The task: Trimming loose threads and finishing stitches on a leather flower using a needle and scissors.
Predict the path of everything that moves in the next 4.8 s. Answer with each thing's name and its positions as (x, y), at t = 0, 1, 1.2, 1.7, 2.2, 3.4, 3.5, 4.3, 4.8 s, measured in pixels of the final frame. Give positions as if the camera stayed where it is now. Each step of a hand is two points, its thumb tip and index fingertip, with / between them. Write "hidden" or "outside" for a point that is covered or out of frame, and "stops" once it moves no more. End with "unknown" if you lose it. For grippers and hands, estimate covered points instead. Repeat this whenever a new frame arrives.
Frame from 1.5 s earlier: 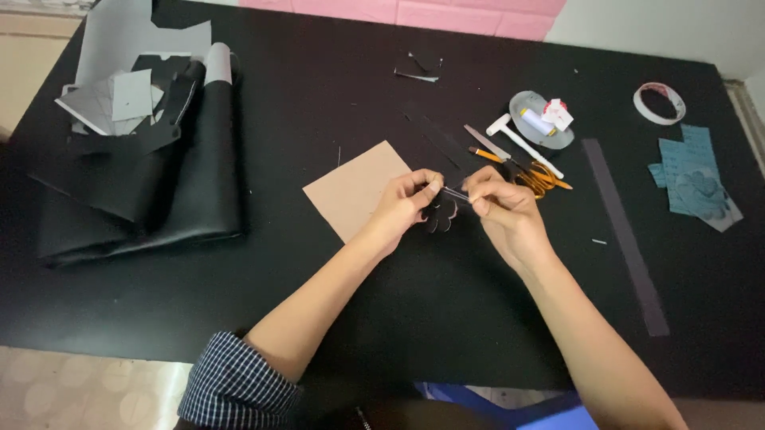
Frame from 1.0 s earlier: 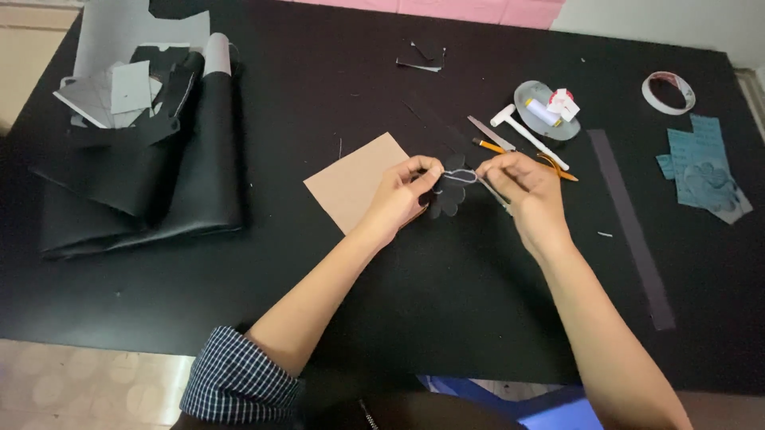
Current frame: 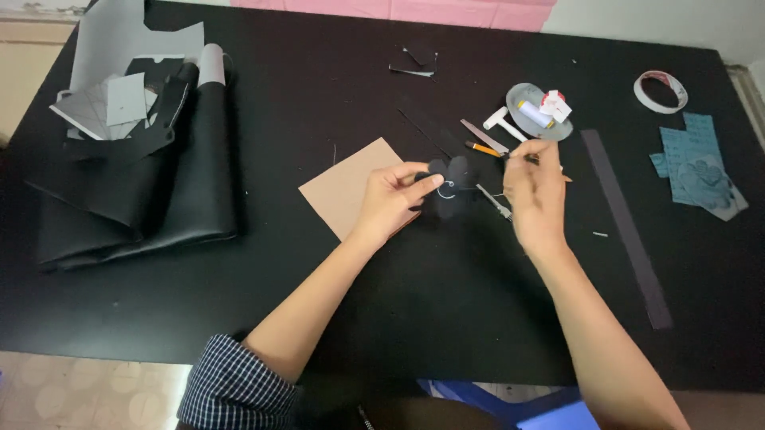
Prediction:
leather daisy flower: (447, 189) (448, 193) (446, 195) (445, 196) (431, 205) (438, 206) (438, 204) (436, 215) (453, 224)
sewing needle with white thread: (510, 155) (470, 174) (455, 185) (455, 186) (448, 194) (450, 194) (458, 187) (448, 193) (467, 197)
left hand: (437, 182)/(435, 170) (440, 179)/(439, 167) (443, 182)/(438, 161) (448, 192)/(456, 181) (441, 188)/(439, 188) (445, 184)/(441, 188) (445, 183)/(440, 187) (448, 192)/(441, 197) (463, 202)/(464, 197)
right hand: (516, 159)/(510, 155) (482, 175)/(475, 170) (464, 191)/(461, 182) (462, 191)/(461, 189) (452, 203)/(453, 200) (461, 202)/(458, 202) (469, 194)/(460, 188) (455, 191)/(448, 193) (470, 189)/(466, 195)

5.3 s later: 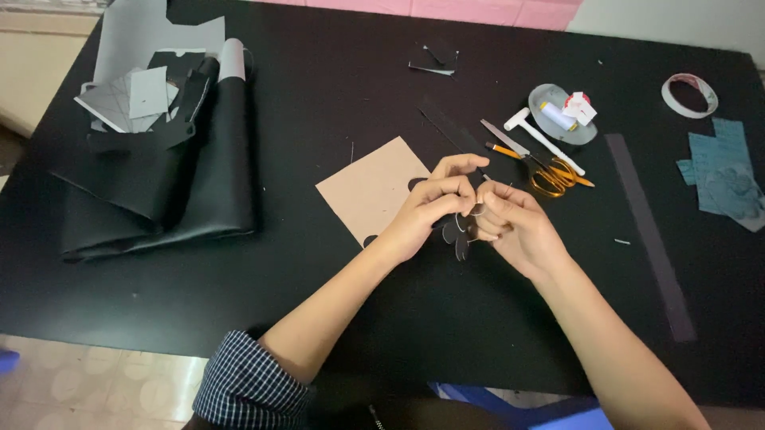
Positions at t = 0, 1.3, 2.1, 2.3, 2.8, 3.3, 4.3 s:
leather daisy flower: (463, 225) (464, 184) (444, 190) (437, 198) (464, 203) (460, 175) (471, 184)
sewing needle with white thread: (480, 201) (534, 168) (530, 167) (532, 160) (581, 137) (483, 177) (479, 183)
left hand: (472, 202)/(467, 217) (456, 169)/(453, 167) (433, 148)/(466, 171) (457, 196)/(467, 190) (462, 194)/(470, 196) (452, 172)/(452, 167) (466, 181)/(472, 182)
right hand: (483, 198)/(477, 205) (541, 159)/(507, 156) (537, 164)/(512, 139) (536, 167)/(520, 136) (595, 142)/(582, 130) (484, 184)/(481, 176) (484, 190)/(481, 180)

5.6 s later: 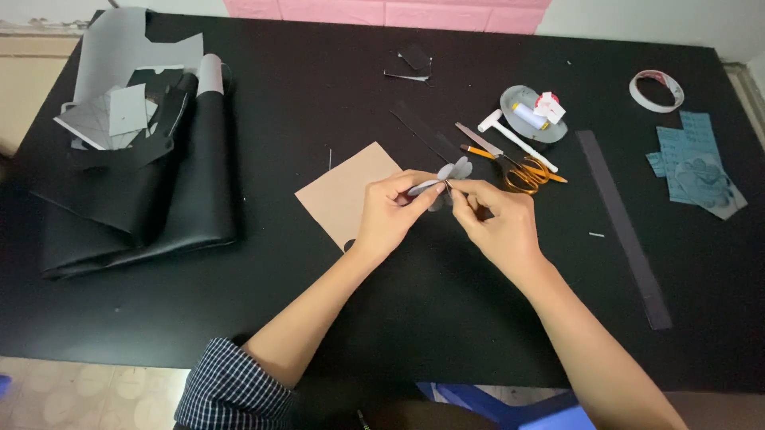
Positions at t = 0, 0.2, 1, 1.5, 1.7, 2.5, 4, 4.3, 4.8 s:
leather daisy flower: (445, 182) (444, 180) (439, 187) (446, 180) (443, 175) (451, 196) (439, 181) (439, 184) (450, 198)
sewing needle with white thread: (448, 184) (448, 185) (446, 187) (445, 184) (447, 181) hidden (558, 137) (520, 145) hidden
left hand: (444, 188)/(448, 180) (443, 188)/(447, 180) (438, 189)/(441, 180) (442, 187)/(442, 177) (439, 176)/(434, 164) (443, 192)/(443, 182) (426, 176)/(424, 169) (433, 180)/(429, 170) (447, 191)/(447, 180)
right hand: (455, 192)/(450, 187) (454, 190)/(449, 186) (455, 189)/(450, 190) (453, 186)/(450, 189) (452, 190)/(450, 196) (456, 187)/(455, 187) (565, 132)/(556, 144) (528, 146)/(524, 150) (469, 186)/(460, 171)

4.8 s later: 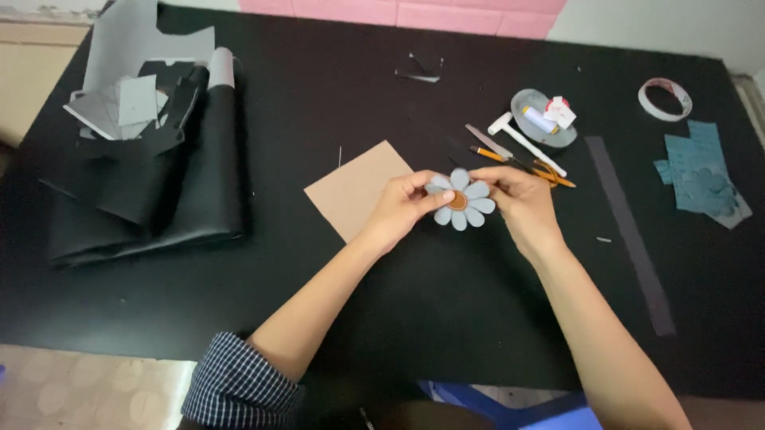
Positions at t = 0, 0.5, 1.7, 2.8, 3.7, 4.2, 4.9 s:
leather daisy flower: (459, 199) (460, 201) (459, 201) (454, 209) (460, 206) (463, 215) (452, 185)
left hand: (456, 193)/(457, 182) (454, 194)/(454, 184) (456, 195)/(455, 188) (455, 197)/(453, 196) (457, 200)/(458, 191) (461, 208)/(458, 202) (450, 189)/(450, 180)
right hand: (478, 188)/(470, 173) (474, 187)/(472, 185) (464, 202)/(459, 196) (464, 205)/(456, 174) (467, 197)/(455, 171) (464, 204)/(457, 184) (452, 193)/(454, 199)

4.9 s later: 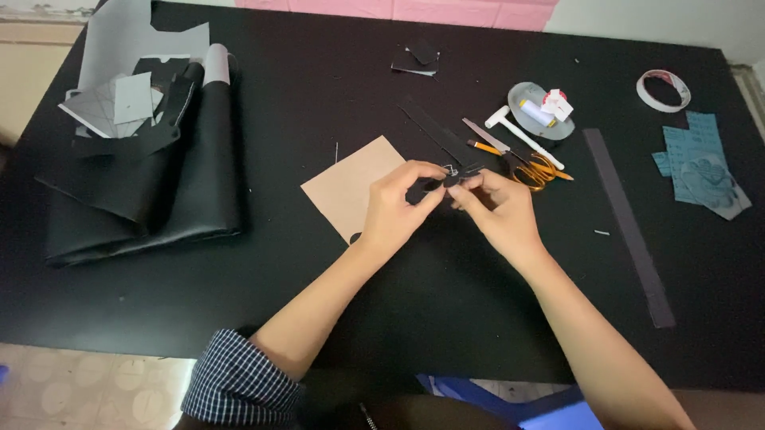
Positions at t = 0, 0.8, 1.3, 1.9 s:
leather daisy flower: (449, 179) (435, 159) (419, 155) (404, 149)
sewing needle with white thread: (451, 177) (442, 188) (470, 171) (481, 182)
left hand: (447, 183)/(447, 174) (426, 164)/(428, 159) (419, 159)/(419, 148) (407, 154)/(403, 145)
right hand: (449, 187)/(452, 194) (447, 201)/(451, 221) (474, 174)/(477, 176) (483, 180)/(472, 194)

